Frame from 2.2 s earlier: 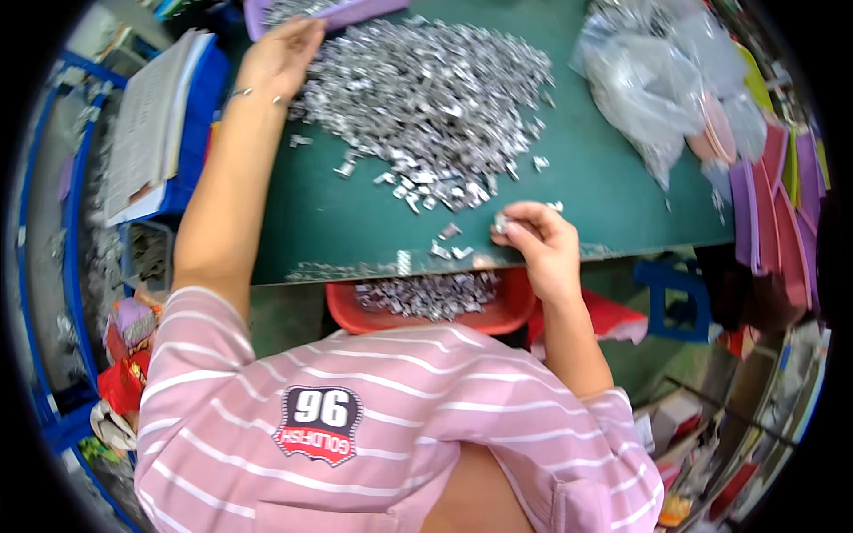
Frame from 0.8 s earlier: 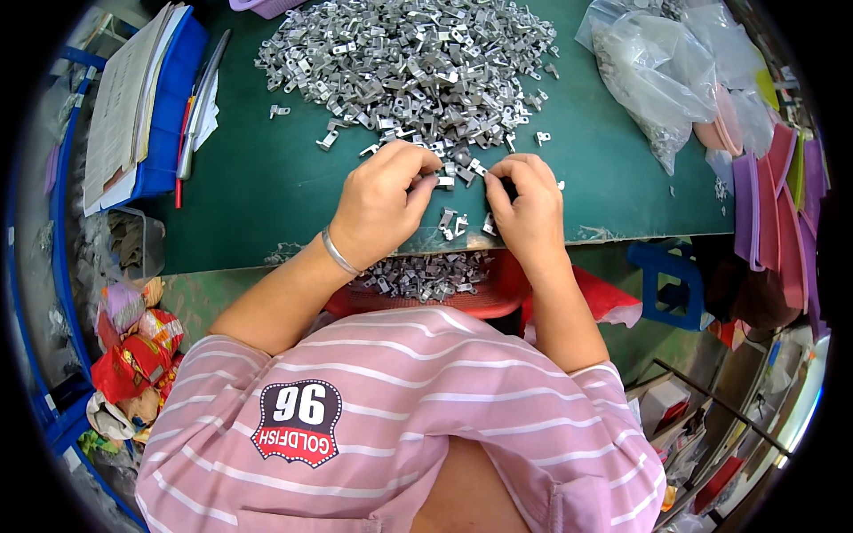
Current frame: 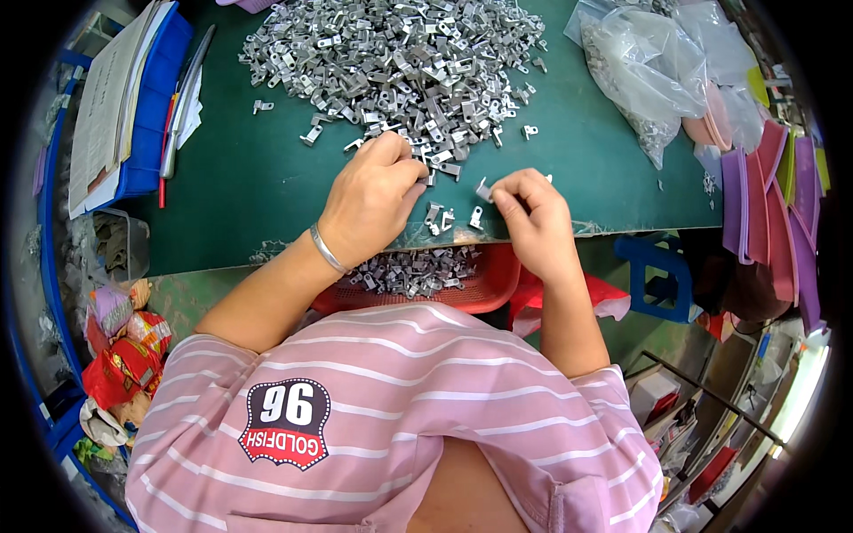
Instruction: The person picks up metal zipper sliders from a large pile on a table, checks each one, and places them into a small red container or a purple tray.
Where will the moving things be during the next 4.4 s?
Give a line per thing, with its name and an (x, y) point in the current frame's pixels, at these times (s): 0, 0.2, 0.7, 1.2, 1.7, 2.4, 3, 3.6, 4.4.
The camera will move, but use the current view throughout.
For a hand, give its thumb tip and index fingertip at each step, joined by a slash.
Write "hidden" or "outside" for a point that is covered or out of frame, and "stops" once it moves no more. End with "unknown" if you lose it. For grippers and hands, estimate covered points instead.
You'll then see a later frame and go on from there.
silver metal zipper slider: (529, 131) (529, 131) (529, 131) (529, 131) (529, 131) (531, 131) (492, 181) hidden hidden
silver metal zipper slider: (484, 191) (465, 213) hidden hidden hidden hidden hidden hidden hidden
silver metal zipper slider: hidden hidden hidden (481, 181) (451, 205) (451, 205) (451, 205) hidden hidden
left hand: (417, 185)/(423, 172) (416, 192)/(420, 179) (422, 227)/(432, 202) (420, 228)/(429, 203) (431, 253)/(435, 200) (428, 251)/(436, 199) (431, 252)/(437, 200) (422, 264)/(427, 239) (412, 199)/(411, 184)
right hand: (494, 195)/(494, 193) (476, 194)/(480, 184) (473, 185)/(466, 170) (486, 181)/(484, 173) (499, 160)/(496, 152) (539, 134)/(538, 124) (493, 177)/(491, 164) (470, 244)/(444, 227) (442, 180)/(455, 160)

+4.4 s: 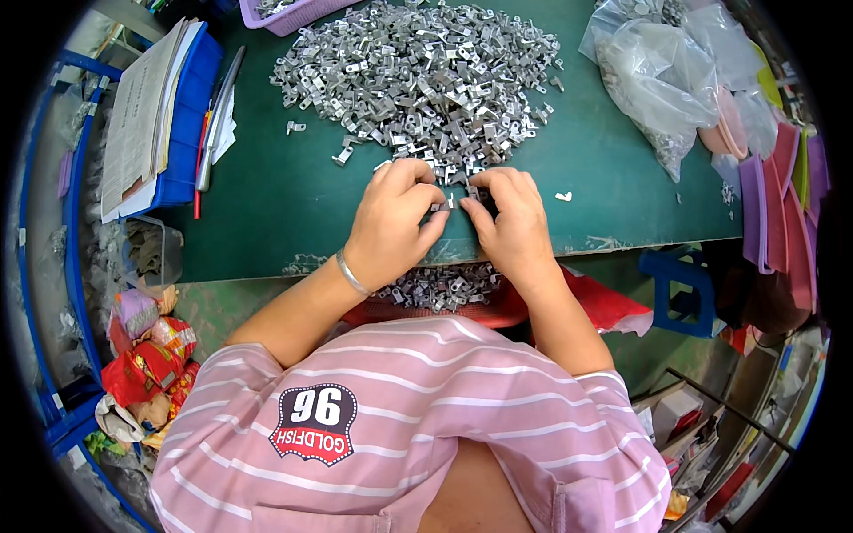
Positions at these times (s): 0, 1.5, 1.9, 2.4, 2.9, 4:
silver metal zipper slider: (473, 192) (485, 203) (475, 218) (465, 215) (456, 211) (467, 222)
silver metal zipper slider: hidden hidden (438, 203) hidden hidden (446, 236)
left hand: (438, 217)/(437, 204) outside (438, 214)/(440, 194) (433, 221)/(438, 205) (438, 217)/(452, 196) (447, 218)/(444, 214)
right hand: (467, 199)/(479, 180) (496, 208)/(491, 202) (485, 217)/(479, 211) (445, 223)/(450, 198) (455, 219)/(462, 196) (485, 225)/(495, 205)

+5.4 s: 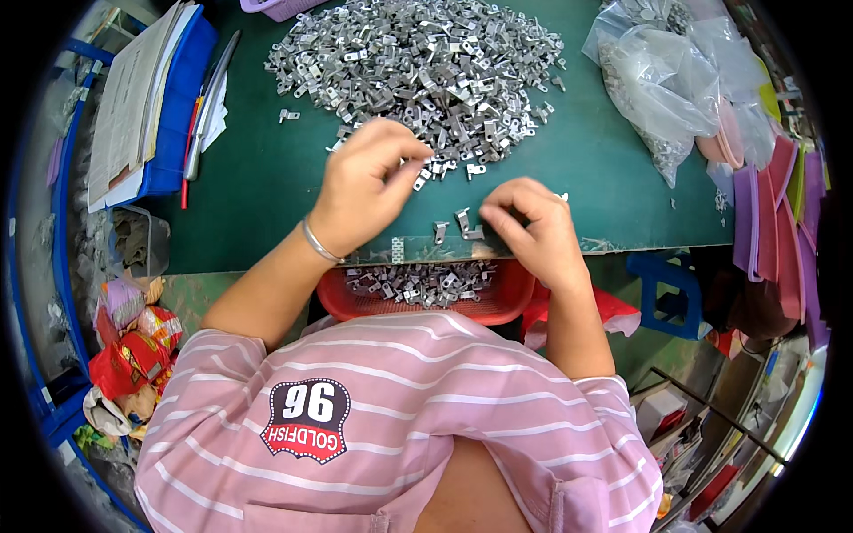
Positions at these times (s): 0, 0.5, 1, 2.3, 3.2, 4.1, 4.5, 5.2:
silver metal zipper slider: hidden (448, 174) (431, 189) hidden hidden hidden hidden hidden
silver metal zipper slider: hidden hidden hidden hidden hidden (440, 212) (455, 218) (452, 230)
left hand: (415, 163)/(425, 151) (437, 179)/(439, 172) (415, 183)/(419, 173) (410, 202)/(411, 177) (427, 244)/(427, 227) (414, 213)/(407, 201) (416, 212)/(414, 201) (404, 224)/(404, 213)
right hand: (486, 211)/(491, 204) (496, 190)/(497, 189) (467, 185)/(472, 180) (449, 204)/(428, 176) (482, 202)/(475, 195) (449, 222)/(451, 209) (466, 216)/(464, 213) (476, 195)/(471, 187)

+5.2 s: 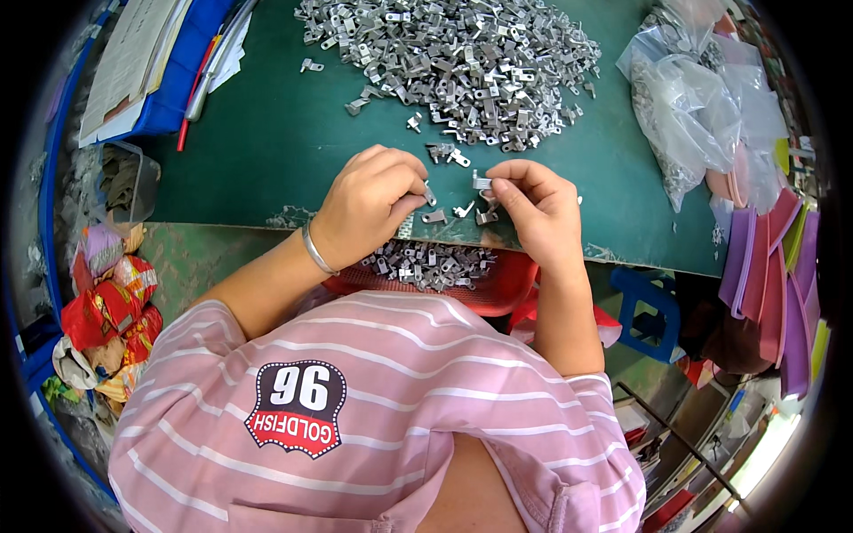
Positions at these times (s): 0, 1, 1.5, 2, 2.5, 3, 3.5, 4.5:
silver metal zipper slider: hidden hidden (424, 166) (438, 178) hidden hidden hidden hidden
left hand: (415, 199)/(418, 188) (428, 160)/(425, 146) (411, 170)/(430, 107) (418, 189)/(447, 160) (413, 250)/(436, 220) (418, 162)/(426, 137) (425, 176)/(432, 150) (451, 187)/(448, 169)
right hand: (493, 182)/(488, 174) (486, 183)/(484, 182) (464, 162)/(463, 154) (495, 178)/(493, 172) (455, 273)/(446, 239) (448, 165)/(442, 125) (454, 168)/(463, 102) (495, 188)/(493, 166)

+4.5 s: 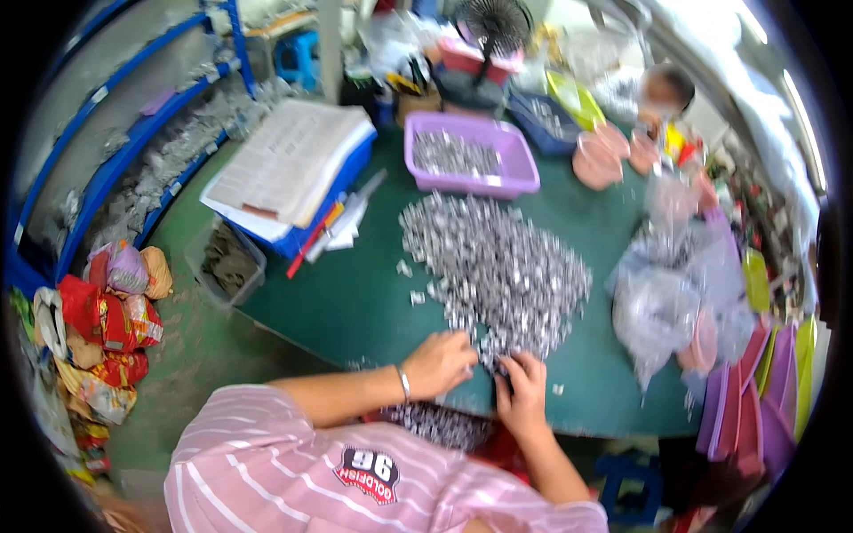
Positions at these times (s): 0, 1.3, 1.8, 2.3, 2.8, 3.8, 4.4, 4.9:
silver metal zipper slider: hidden (491, 374) (484, 390) (482, 394) stops
left hand: (469, 374)/(469, 361) (447, 379)/(455, 376) (435, 384)/(439, 378) (459, 374)/(464, 364) (449, 371)/(459, 361) (453, 375)/(459, 368) (456, 380)/(463, 371) (470, 355)/(477, 343)
right hand: (499, 377)/(500, 361) (486, 382)/(499, 373) (492, 395)/(499, 380) (484, 379)/(489, 378) (505, 379)/(507, 376) (666, 310)/(669, 302) (484, 398)/(491, 392) (519, 371)/(521, 362)

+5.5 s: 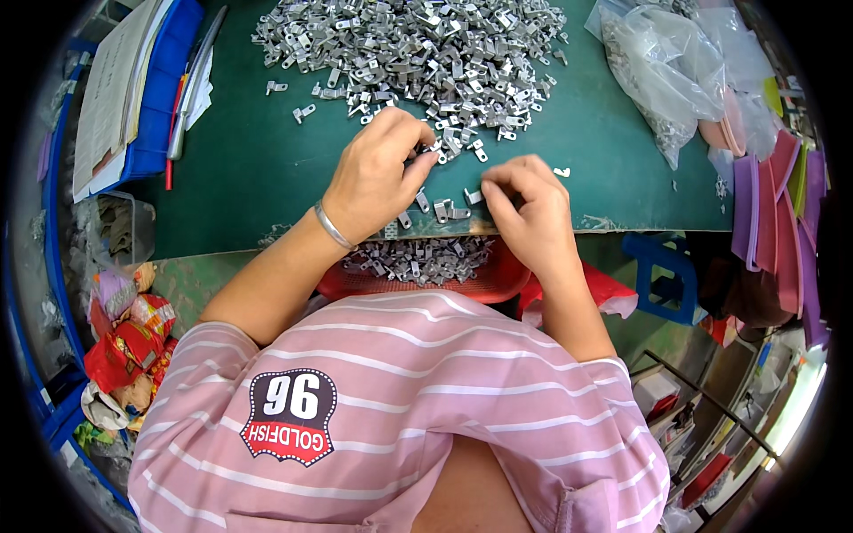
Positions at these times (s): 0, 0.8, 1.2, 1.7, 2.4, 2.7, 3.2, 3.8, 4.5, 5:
silver metal zipper slider: hidden (426, 153) (415, 154) (388, 183) hidden hidden hidden hidden hidden hidden
left hand: (427, 153)/(429, 136) (417, 156)/(419, 146) (406, 156)/(412, 138) (376, 178)/(387, 167) (411, 159)/(411, 151) (415, 173)/(415, 165) (408, 178)/(410, 168) (392, 163)/(392, 155) (392, 164)/(394, 163) (430, 176)/(431, 146)
right hand: (487, 188)/(490, 170) (491, 175)/(496, 172) (444, 166)/(452, 146) (494, 169)/(496, 153) (465, 153)/(474, 151) (479, 167)/(479, 165) (472, 148)/(478, 137) (511, 160)/(502, 144) (475, 163)/(478, 156) (452, 172)/(456, 160)

